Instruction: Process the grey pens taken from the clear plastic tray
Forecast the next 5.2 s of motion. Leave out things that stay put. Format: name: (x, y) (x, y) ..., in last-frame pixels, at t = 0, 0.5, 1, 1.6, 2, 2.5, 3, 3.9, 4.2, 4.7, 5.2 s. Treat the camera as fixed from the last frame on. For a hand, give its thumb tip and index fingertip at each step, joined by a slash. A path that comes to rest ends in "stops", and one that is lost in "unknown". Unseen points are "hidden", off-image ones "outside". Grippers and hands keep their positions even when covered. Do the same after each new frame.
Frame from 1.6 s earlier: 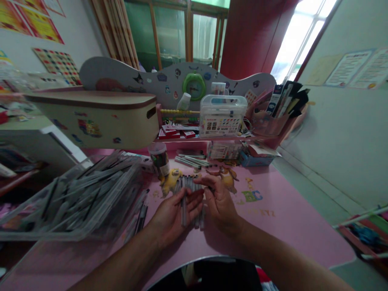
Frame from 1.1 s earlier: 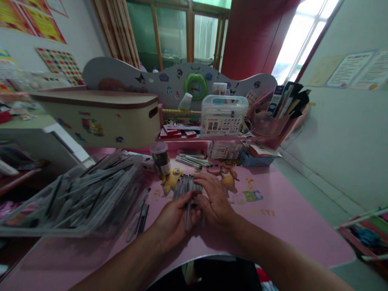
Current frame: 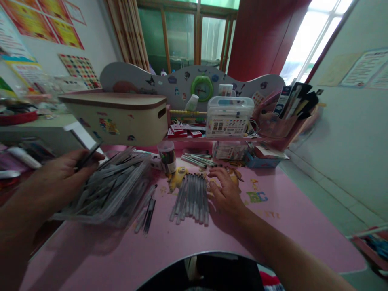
grey translucent pen: (206, 203) (206, 203) (209, 204) (208, 182) (194, 182) (198, 177) (194, 177) (189, 200) (195, 178) (190, 179) (190, 179)
right hand: (212, 183)/(207, 179) (212, 186)/(208, 186) (209, 197)/(210, 198) (211, 187)/(213, 189) (204, 193)/(202, 196) (207, 191)/(208, 199) (204, 190)/(201, 191) (209, 177)/(215, 191) (211, 173)/(217, 186) (210, 176)/(213, 185) (209, 178)/(214, 187)

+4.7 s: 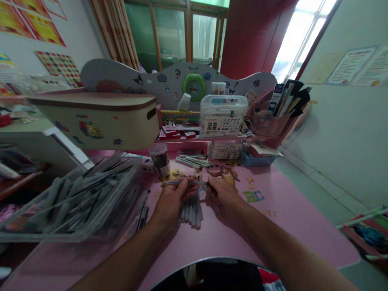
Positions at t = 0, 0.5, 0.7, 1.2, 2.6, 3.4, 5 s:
grey translucent pen: (184, 183) (184, 183) (184, 183) (183, 183) (167, 186) (187, 203) (104, 151)
thin black pen refill: hidden hidden hidden hidden (197, 202) (207, 181) hidden
left hand: (190, 178)/(192, 180) (189, 178)/(192, 181) (190, 178)/(192, 181) (188, 179)/(192, 181) (165, 176)/(168, 174) (191, 189)/(193, 187) (112, 163)/(115, 163)
right hand: (205, 178)/(209, 187) (204, 180)/(209, 190) (204, 182)/(207, 184) (205, 178)/(206, 188) (221, 215)/(222, 214) (211, 182)/(209, 176) (210, 177)/(205, 176)

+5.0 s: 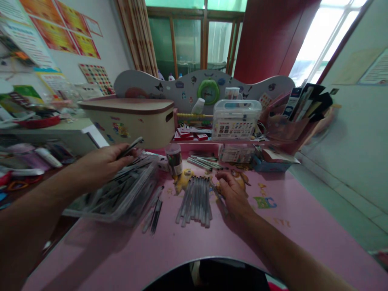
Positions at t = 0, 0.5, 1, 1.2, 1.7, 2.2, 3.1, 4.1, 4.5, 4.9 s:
bunch of capped grey pens: (204, 162) (204, 162) (204, 162) (204, 162) (204, 162) (204, 162) hidden (201, 167) (200, 169) (197, 166)
right hand: (220, 179)/(216, 178) (221, 181)/(217, 177) (222, 182)/(217, 177) (220, 185)/(216, 183) (220, 195)/(221, 195) (225, 184)/(220, 179) unknown

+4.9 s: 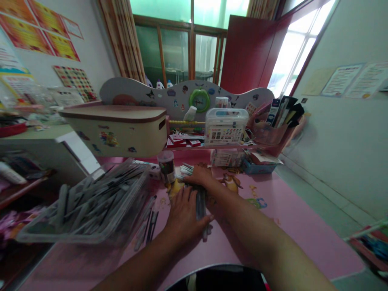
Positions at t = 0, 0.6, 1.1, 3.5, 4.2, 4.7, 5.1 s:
bunch of capped grey pens: (190, 172) (200, 173) (204, 180) hidden (210, 204) stops
grey translucent pen: hidden hidden hidden hidden (203, 215) (198, 220) (195, 190)
left hand: (210, 215)/(198, 192) (203, 223)/(205, 199) (198, 211)/(194, 189) (200, 200)/(200, 192) (206, 197)/(204, 202) (207, 197)/(206, 202) (202, 193)/(203, 195)
right hand: (182, 179)/(194, 169) (198, 179)/(204, 175) (203, 183)/(210, 180) unknown

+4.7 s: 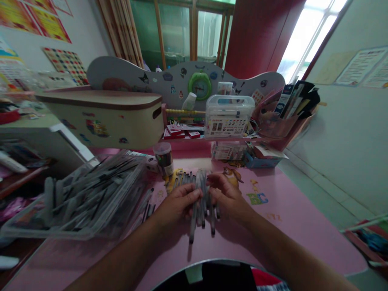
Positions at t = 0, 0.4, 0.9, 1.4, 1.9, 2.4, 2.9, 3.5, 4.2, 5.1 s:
grey translucent pen: (195, 217) (193, 185) (192, 191) (185, 209) (194, 196) (197, 204) (187, 189) (187, 190) (187, 190) (170, 181)
left hand: (204, 193)/(204, 197) (200, 189)/(201, 191) (201, 186)/(201, 191) (200, 186)/(197, 184) (204, 196)/(203, 188) (210, 202)/(216, 193) (198, 186)/(198, 186) (198, 187)/(198, 187) (197, 186)/(197, 186) (175, 174)/(182, 178)
right hand: (210, 190)/(207, 179) (211, 193)/(204, 194) (203, 201)/(200, 204) (209, 193)/(208, 194) (213, 179)/(217, 195) (213, 181)/(218, 192) (211, 186)/(212, 190) (210, 188)/(211, 191) (212, 183)/(211, 197) (213, 189)/(220, 193)

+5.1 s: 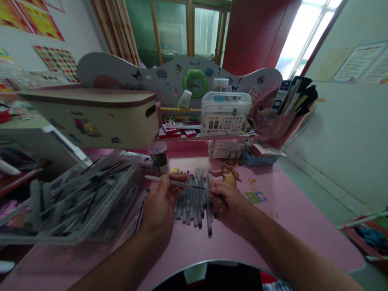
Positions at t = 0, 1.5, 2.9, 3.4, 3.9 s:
grey translucent pen: (165, 181) (194, 218) hidden hidden hidden
left hand: (170, 174)/(177, 178) (196, 196)/(202, 185) unknown
right hand: (209, 189)/(216, 193) (195, 205)/(186, 194) (214, 184)/(208, 177) (215, 184)/(208, 178) (216, 189)/(214, 190)

